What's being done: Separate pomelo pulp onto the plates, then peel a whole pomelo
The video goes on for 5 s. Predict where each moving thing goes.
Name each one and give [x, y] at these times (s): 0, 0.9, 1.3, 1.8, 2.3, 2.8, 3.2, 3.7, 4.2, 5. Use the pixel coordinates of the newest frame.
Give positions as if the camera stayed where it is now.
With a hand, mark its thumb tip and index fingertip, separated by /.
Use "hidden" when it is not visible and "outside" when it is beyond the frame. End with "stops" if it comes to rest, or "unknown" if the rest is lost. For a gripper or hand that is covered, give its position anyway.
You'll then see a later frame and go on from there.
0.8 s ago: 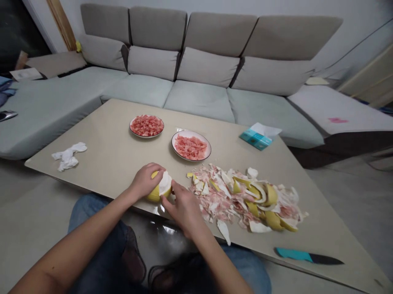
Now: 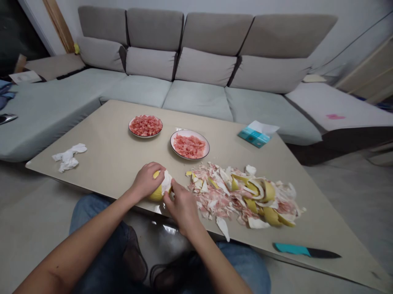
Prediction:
left hand: [162, 171]/[167, 172] [161, 173]/[167, 173] [158, 174]/[163, 173] [155, 175]/[161, 173] [156, 181]/[157, 173] [158, 179]/[162, 174] [159, 180]/[163, 175] [156, 181]/[160, 176] [154, 183]/[159, 177] [156, 185]/[161, 179]
right hand: [168, 191]/[169, 182] [173, 190]/[171, 180] [171, 188]/[169, 181] [169, 187]/[168, 185] [167, 195]/[167, 187] [169, 190]/[168, 188] [171, 192]/[168, 189] [169, 198]/[168, 189] [166, 197]/[166, 189] [170, 195]/[168, 186]

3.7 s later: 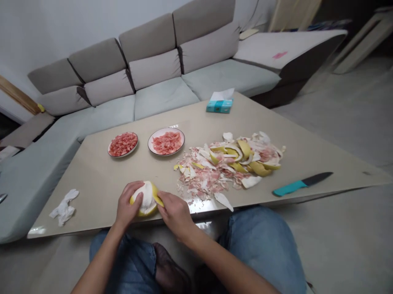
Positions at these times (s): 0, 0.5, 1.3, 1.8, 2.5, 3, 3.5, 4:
left hand: [141, 192]/[144, 186] [141, 195]/[144, 187] [143, 196]/[145, 188] [142, 198]/[145, 190] [145, 194]/[146, 185] [141, 193]/[146, 185] [141, 195]/[145, 187] [151, 197]/[154, 187]
right hand: [160, 202]/[156, 194] [157, 202]/[156, 195] [159, 198]/[156, 191] [158, 198]/[157, 198] [162, 205]/[158, 197] [161, 198]/[160, 201] [161, 197]/[159, 199] [159, 197]/[156, 195]

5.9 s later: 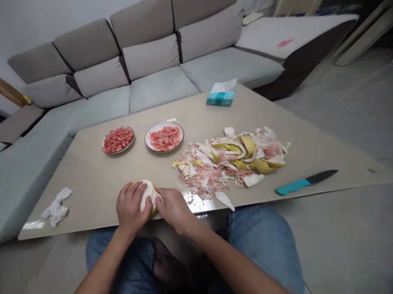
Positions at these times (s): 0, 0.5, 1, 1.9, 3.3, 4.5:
pomelo rind strip with white pith: hidden hidden [160, 194] [164, 209] [172, 205] [229, 151]
left hand: [148, 197]/[148, 186] [143, 201]/[145, 190] [144, 203]/[146, 192] [151, 209]/[151, 197] [146, 210]/[147, 200] [139, 193]/[138, 185]
right hand: [158, 198]/[154, 196] [153, 198]/[153, 197] [157, 193]/[154, 196] [157, 194]/[155, 193] [153, 188]/[150, 191] [218, 131]/[211, 132]

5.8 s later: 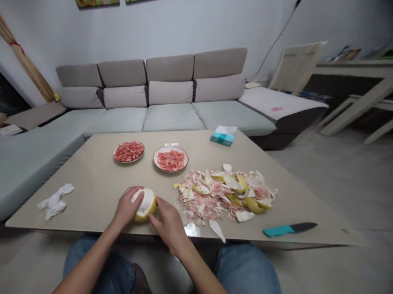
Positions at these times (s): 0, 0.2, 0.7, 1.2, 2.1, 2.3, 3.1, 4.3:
whole pomelo: [143, 205] [145, 203] [146, 202] [147, 203] [149, 204] [150, 203] [147, 197] [149, 201]
left hand: [142, 192]/[144, 189] [145, 191]/[146, 188] [146, 190]/[148, 188] [147, 192]/[149, 189] [151, 190]/[151, 188] [150, 190]/[151, 186] [151, 206]/[148, 187] [152, 209]/[153, 193]
right hand: [151, 215]/[152, 198] [150, 215]/[155, 198] [153, 212]/[157, 196] [155, 212]/[156, 199] [162, 211]/[156, 201] [162, 215]/[157, 199] [155, 203]/[150, 203] [161, 202]/[157, 201]

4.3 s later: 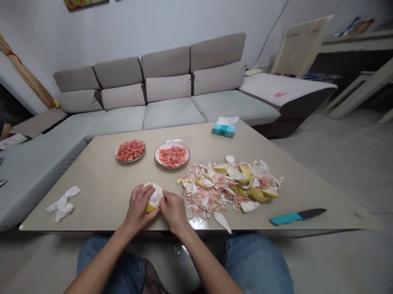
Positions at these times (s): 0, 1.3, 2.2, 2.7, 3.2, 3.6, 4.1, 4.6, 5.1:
whole pomelo: [152, 198] [150, 198] [145, 200] [147, 201] [143, 202] stops
curved yellow pomelo rind strip: hidden hidden hidden hidden [151, 204] [149, 207] [148, 214] [150, 211] [151, 217]
left hand: [156, 206]/[155, 190] [151, 209]/[152, 191] [146, 195]/[144, 187] [148, 200]/[146, 190] [145, 199]/[146, 191] [141, 196]/[146, 191] [138, 202]/[143, 197] [140, 203]/[145, 197] [136, 204]/[142, 199]
right hand: [164, 198]/[160, 198] [162, 199]/[159, 196] [157, 202]/[155, 199] [158, 205]/[156, 202] [151, 214]/[151, 202] [151, 208]/[148, 198] [151, 220]/[149, 206] [154, 212]/[151, 201] [154, 217]/[150, 206]

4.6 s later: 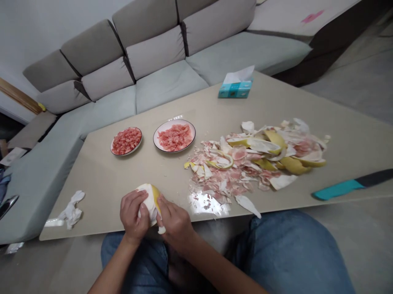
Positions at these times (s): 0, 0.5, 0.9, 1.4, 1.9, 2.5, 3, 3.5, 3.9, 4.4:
curved yellow pomelo rind strip: [158, 208] [160, 217] [162, 219] [165, 214] [197, 187] [217, 156] stops
right hand: [161, 211]/[156, 198] [162, 220]/[155, 206] [161, 210]/[155, 202] [160, 208]/[155, 199] [185, 180]/[182, 181] [154, 209]/[151, 192] [154, 206]/[153, 199] [160, 201]/[156, 195] [162, 207]/[160, 203] [162, 202]/[164, 205]

